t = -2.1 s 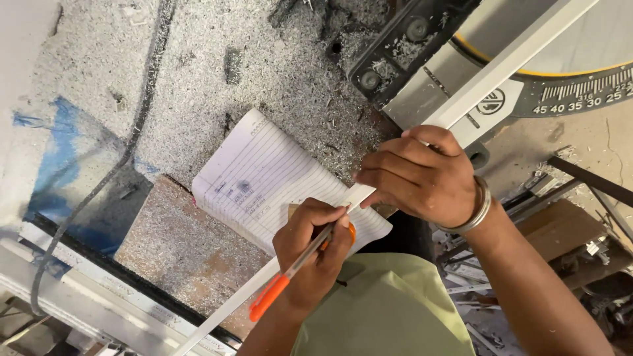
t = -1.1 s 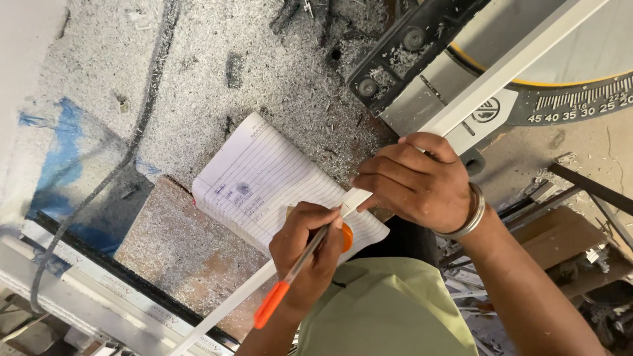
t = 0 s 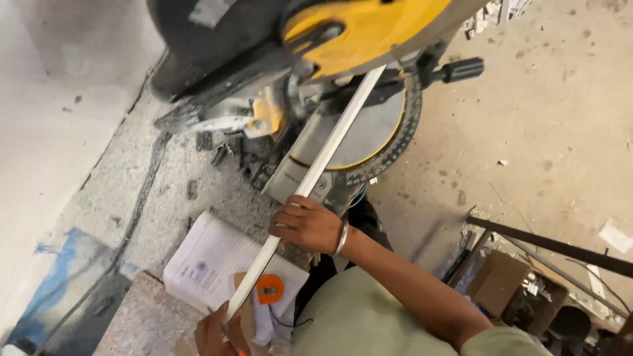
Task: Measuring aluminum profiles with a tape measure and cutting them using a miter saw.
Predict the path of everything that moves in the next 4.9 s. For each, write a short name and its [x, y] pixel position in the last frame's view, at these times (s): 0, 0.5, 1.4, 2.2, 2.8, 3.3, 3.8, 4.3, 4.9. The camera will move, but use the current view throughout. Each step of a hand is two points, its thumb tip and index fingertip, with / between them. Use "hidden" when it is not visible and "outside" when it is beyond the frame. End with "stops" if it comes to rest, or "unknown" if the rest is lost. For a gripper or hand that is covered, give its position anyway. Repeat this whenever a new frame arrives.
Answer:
orange-capped pen: [235, 344] [326, 234] [407, 84] [394, 57] hidden hidden [384, 64] [386, 76] [401, 66]
long white aluminum profile: [313, 178] [331, 155] [314, 109] [321, 126] [305, 132] [302, 127] [305, 145] [360, 74] [374, 60]
yellow and black miter saw: [316, 64] [316, 64] [316, 64] [276, 37] [308, 32] [293, 24] [280, 63] [289, 104] [317, 113]
left hand: [244, 312]/[232, 305] [311, 197]/[298, 190] [385, 60]/[372, 44] [378, 45]/[350, 43] [329, 76]/[310, 58] [339, 63]/[315, 54] [352, 61]/[330, 56] [357, 76]/[346, 76] [363, 55]/[341, 66]
right hand: [285, 250]/[277, 231] [405, 56]/[409, 20] [381, 12]/outside outside outside outside outside outside outside

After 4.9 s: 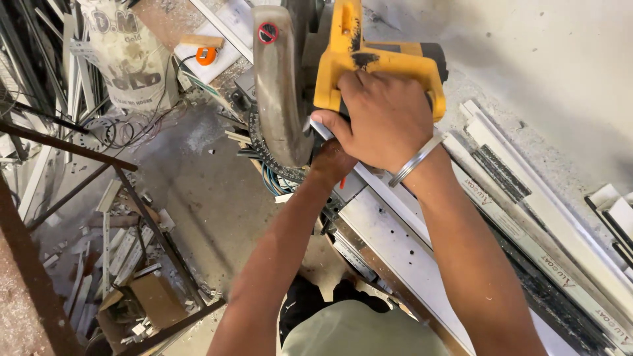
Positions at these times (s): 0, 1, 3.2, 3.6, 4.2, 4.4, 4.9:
orange-capped pen: [343, 182] [353, 181] outside outside [266, 107] [284, 119] [203, 41]
long white aluminum profile: [366, 175] [278, 83] hidden [319, 119] [317, 127] [318, 131] [290, 108]
yellow and black miter saw: [321, 79] [330, 88] [332, 21] stops
left hand: [362, 147]/[362, 128] [371, 138]/[367, 122] outside outside [283, 108]/[298, 88] [298, 121]/[308, 104] [230, 40]/[235, 29]
right hand: [316, 117]/[353, 95] [306, 169]/[334, 140] unknown

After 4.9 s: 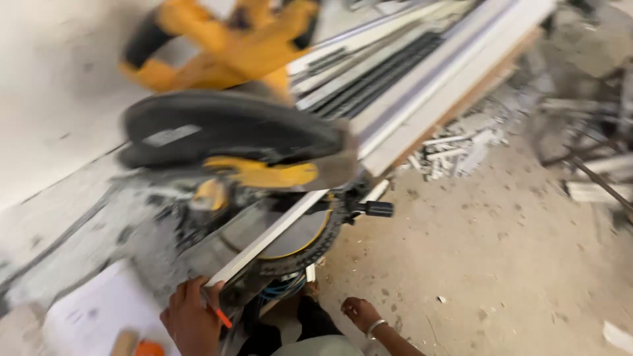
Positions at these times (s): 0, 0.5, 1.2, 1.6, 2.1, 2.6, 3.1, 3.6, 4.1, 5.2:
orange-capped pen: [218, 311] outside outside outside outside outside outside outside outside outside
orange tape measure: [148, 349] [148, 349] outside outside outside outside outside outside outside outside
long white aluminum profile: [287, 221] [209, 264] outside outside outside outside outside outside outside outside
left hand: [221, 277]/[206, 273] outside outside outside outside outside outside outside outside outside
right hand: [345, 307]/[343, 306] [264, 322]/[263, 319] outside outside outside [168, 341]/[158, 335] [142, 354]/[145, 340] [152, 350]/[159, 333] [148, 353]/[152, 339] outside

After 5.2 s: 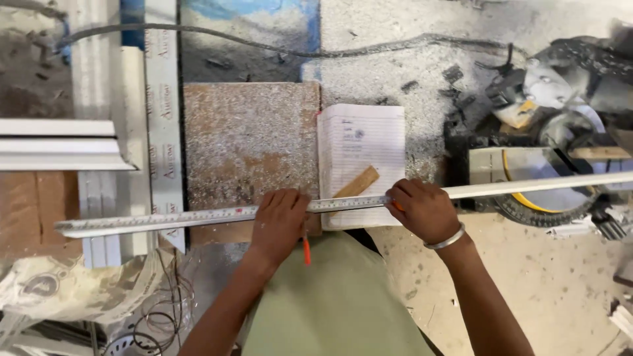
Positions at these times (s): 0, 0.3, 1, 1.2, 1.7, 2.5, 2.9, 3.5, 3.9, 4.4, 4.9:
orange-capped pen: [306, 246] [271, 246] [335, 238] [426, 225] [430, 218] [473, 241] [464, 243] [471, 241] [472, 240] stops
orange tape measure: [398, 204] [437, 197] [491, 196] stops
long white aluminum profile: [351, 202] [378, 197] [412, 192] [421, 191] [418, 198] [406, 206] [407, 209] [402, 209] [397, 211] [392, 212] [388, 214]
left hand: [305, 217]/[306, 200] [258, 219]/[261, 203] [324, 203]/[328, 192] [413, 195]/[420, 183] [414, 195]/[421, 186] [468, 205]/[477, 201] [464, 207]/[466, 206] [465, 204]/[466, 203] stops
right hand: [387, 204]/[392, 195] [430, 201]/[431, 190] [486, 196]/[492, 189] [489, 198]/[497, 190] [486, 193]/[492, 185] [488, 189]/[495, 187] stops

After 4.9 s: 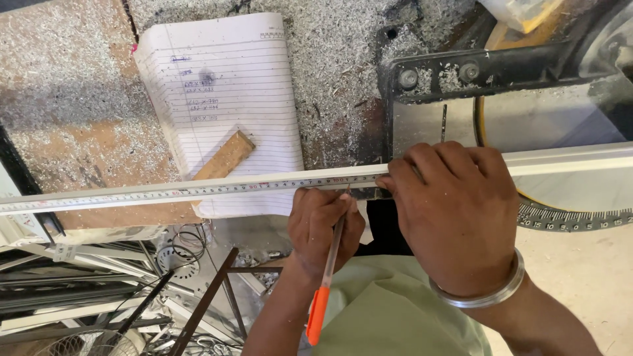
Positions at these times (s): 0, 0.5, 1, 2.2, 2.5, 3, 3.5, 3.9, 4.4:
orange-capped pen: [327, 275] [324, 276] [226, 293] [129, 348] [69, 329] [212, 202] [238, 208] [251, 209] [247, 212]
orange tape measure: [386, 185] [388, 185] [397, 218] [266, 208] [245, 196] stops
long white aluminum profile: [326, 175] [327, 173] [303, 137] [303, 137] [303, 137] [332, 144] [309, 158] [297, 165] [295, 165]
left hand: [351, 196]/[344, 201] [350, 194]/[344, 196] [230, 237]/[241, 213] [105, 305]/[153, 254] [111, 260]/[149, 242] [295, 213]/[294, 209] [331, 201]/[327, 196] [335, 193]/[336, 187] [334, 196]/[337, 191]
right hand: [387, 180]/[400, 175] [386, 179]/[400, 174] [384, 206]/[400, 201] [261, 212]/[276, 176] [302, 213]/[319, 197] [319, 209]/[344, 178] [339, 210]/[361, 172] [345, 209]/[369, 171] [349, 206]/[368, 168]

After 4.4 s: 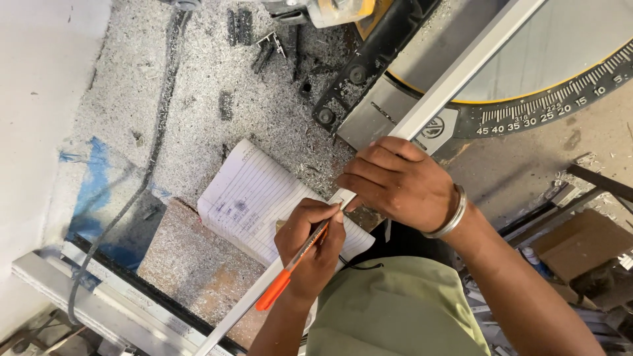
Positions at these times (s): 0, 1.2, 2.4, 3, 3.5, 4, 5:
orange-capped pen: [293, 264] [288, 310] [506, 169] outside outside outside outside
long white aluminum profile: [350, 191] [367, 130] [360, 48] [347, 64] [347, 43] [317, 10] outside
yellow and black miter saw: [485, 59] [485, 59] [485, 59] [485, 59] outside outside outside
left hand: [338, 211]/[334, 208] [297, 279]/[284, 277] [459, 107]/[433, 97] outside outside outside outside
right hand: [357, 206]/[341, 177] [357, 250]/[345, 230] outside unknown

